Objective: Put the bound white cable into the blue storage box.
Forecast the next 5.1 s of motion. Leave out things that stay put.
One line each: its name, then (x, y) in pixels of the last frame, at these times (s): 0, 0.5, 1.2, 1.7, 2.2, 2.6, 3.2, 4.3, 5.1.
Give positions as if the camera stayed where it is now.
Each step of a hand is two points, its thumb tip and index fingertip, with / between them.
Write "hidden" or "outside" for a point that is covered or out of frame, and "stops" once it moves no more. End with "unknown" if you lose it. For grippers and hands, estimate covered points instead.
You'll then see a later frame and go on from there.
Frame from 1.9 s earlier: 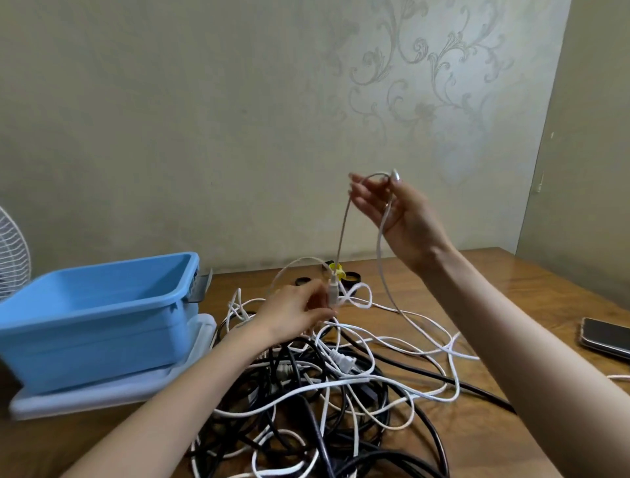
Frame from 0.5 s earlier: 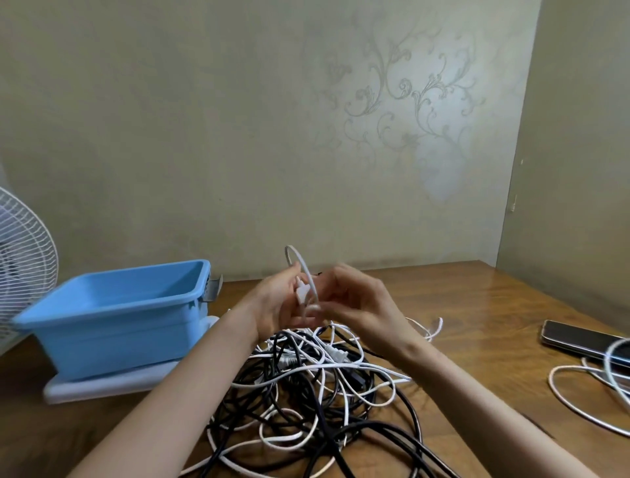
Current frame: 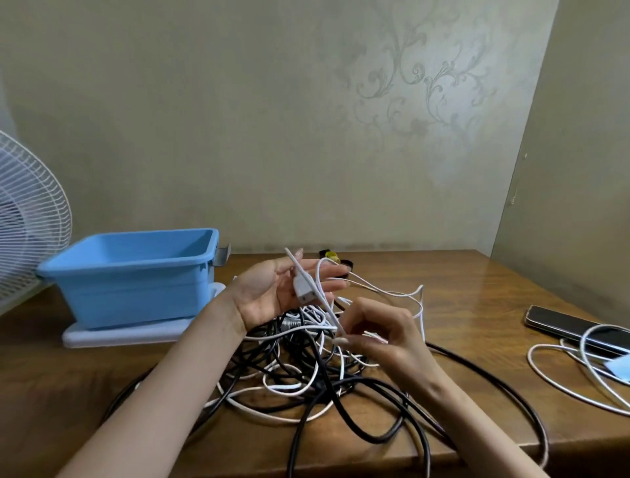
white extension cable: (307, 288) (294, 304) (297, 275) (270, 244) (286, 252) (291, 249) (286, 229) (293, 225) (314, 199)
left hand: (304, 255)/(336, 273) (325, 277)/(331, 282) (316, 239)/(319, 256) (278, 213)/(264, 216) (306, 205)/(309, 232) (300, 242)/(313, 238) (284, 212)/(305, 210) (287, 207)/(288, 208) (302, 184)/(311, 180)
right hand: (333, 340)/(340, 340) (345, 293)/(336, 248) (331, 209)/(326, 217) (297, 292)/(288, 305) (332, 250)/(334, 249) (327, 231)/(324, 230) (293, 261)/(306, 268) (341, 217)/(335, 217) (335, 174)/(325, 182)

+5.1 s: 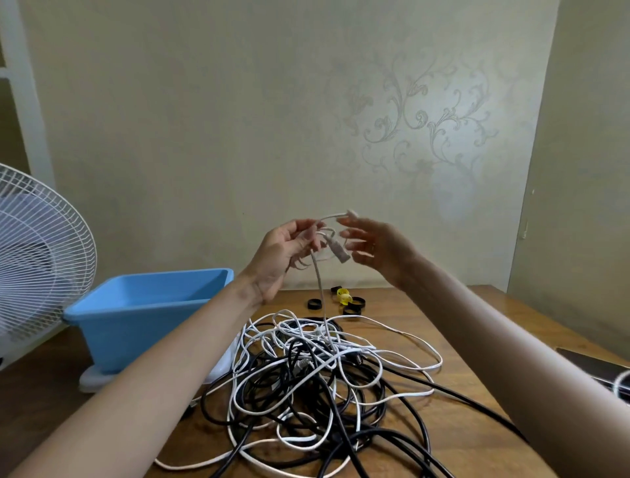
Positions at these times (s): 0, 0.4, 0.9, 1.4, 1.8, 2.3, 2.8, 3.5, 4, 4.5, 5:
white extension cable: (327, 244) (326, 246) (312, 276) (294, 205) (272, 222) (332, 252) (279, 252) (161, 202) (199, 215) (290, 248) (369, 298)
left hand: (316, 231)/(323, 227) (304, 230)/(315, 231) (310, 236)/(315, 261) (276, 187)/(299, 184) (252, 214)/(263, 198) (337, 245)/(319, 252) (279, 228)/(286, 245) (124, 171)/(143, 185) (183, 186)/(197, 200) (296, 230)/(300, 237) (369, 287)/(366, 289)
right hand: (347, 221)/(337, 228) (346, 238)/(334, 233) (322, 274)/(311, 258) (341, 329)/(346, 334) (381, 203)/(384, 210) (352, 201)/(342, 211) (367, 327)/(353, 329) (386, 312)/(384, 323) (384, 327)/(367, 315) (383, 361)/(379, 361) (400, 387)/(392, 383)

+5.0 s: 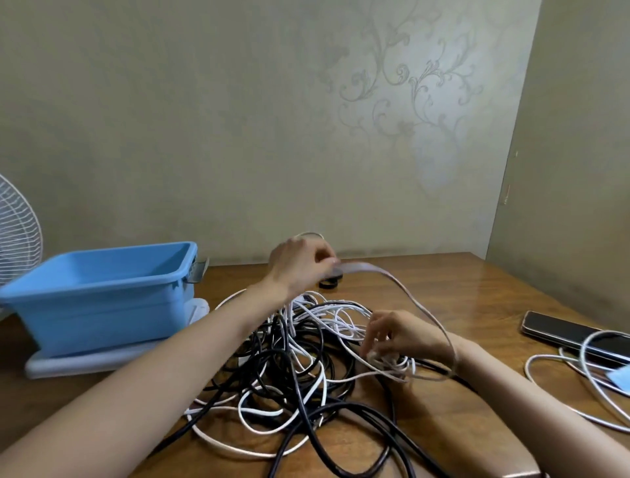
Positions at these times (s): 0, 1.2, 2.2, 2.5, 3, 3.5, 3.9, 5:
white extension cable: (340, 268) (297, 281) (294, 274) (297, 286) (299, 290) (317, 276) (269, 264) (295, 272)
left hand: (338, 256)/(336, 259) (280, 274)/(276, 273) (255, 269)/(254, 270) (271, 275)/(272, 276) (326, 271)/(303, 285) (321, 273)/(306, 280) (249, 249)/(245, 265) (294, 249)/(275, 266)
right hand: (372, 357)/(363, 354) (440, 279)/(426, 266) (451, 221)/(451, 227) (387, 267)/(376, 247) (338, 296)/(339, 297) (391, 257)/(383, 253) (476, 227)/(471, 231) (329, 201)/(324, 210)

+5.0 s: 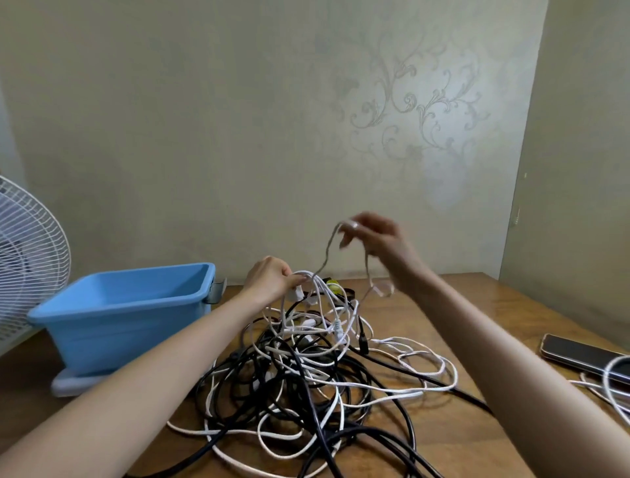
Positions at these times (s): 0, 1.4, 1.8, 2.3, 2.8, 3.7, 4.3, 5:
white extension cable: (311, 294) (270, 302) (269, 296) (241, 295) (262, 283) (325, 267) (283, 254) (276, 218)
left hand: (310, 271)/(291, 288) (268, 279)/(250, 297) (270, 289)/(251, 295) (237, 271)/(218, 284) (264, 259)/(264, 268) (263, 203)/(255, 204) (288, 229)/(292, 249) (280, 196)/(280, 215)
right hand: (344, 226)/(340, 235) (342, 326)/(337, 333) (388, 244)/(385, 248) (521, 273)/(509, 261) (410, 308)/(398, 295) (377, 159)/(368, 170) (480, 115)/(475, 117) (455, 105)/(447, 115)

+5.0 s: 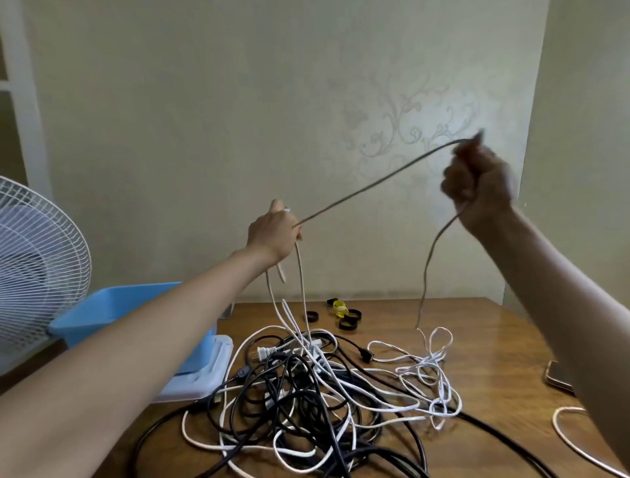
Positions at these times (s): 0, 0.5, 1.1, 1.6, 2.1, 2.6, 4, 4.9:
white extension cable: (295, 241) (286, 264) (302, 255) (251, 211) (274, 154) (267, 201) (298, 336) (310, 278)
left hand: (298, 221)/(297, 237) (294, 251)/(291, 256) (283, 235)/(305, 228) (237, 191)/(253, 178) (241, 128)/(251, 112) (260, 173)/(273, 166) (276, 295)/(270, 332) (293, 243)/(295, 267)
right hand: (461, 146)/(455, 156) (474, 244)/(462, 244) (346, 257)/(337, 248) (420, 280)/(415, 284) (432, 186)/(432, 189) (393, 269)/(386, 265) (285, 320)/(296, 307) (351, 267)/(348, 266)

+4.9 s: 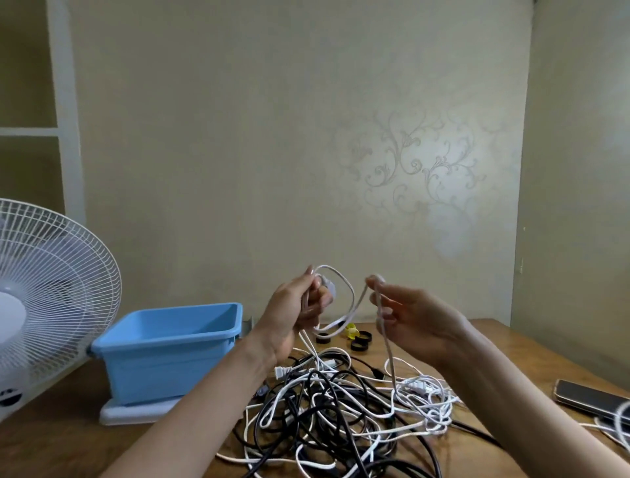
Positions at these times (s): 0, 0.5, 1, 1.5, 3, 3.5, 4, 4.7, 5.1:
white extension cable: (331, 298) (352, 298) (343, 295) (324, 268) (372, 298) (341, 265) (355, 276) (350, 275) (360, 276)
left hand: (315, 268)/(317, 289) (338, 272)/(345, 291) (338, 276)/(339, 286) (309, 267)/(312, 271) (350, 253)/(351, 282) (322, 226)/(315, 244) (346, 236)/(342, 254) (338, 245)/(342, 255) (340, 244)/(314, 268)
right hand: (367, 287)/(364, 287) (339, 271)/(337, 270) (343, 305)/(343, 294) (404, 384)/(420, 396) (368, 269)/(366, 286) (382, 344)/(382, 347) (408, 243)/(415, 256) (364, 282)/(358, 263) (356, 281)/(350, 261)

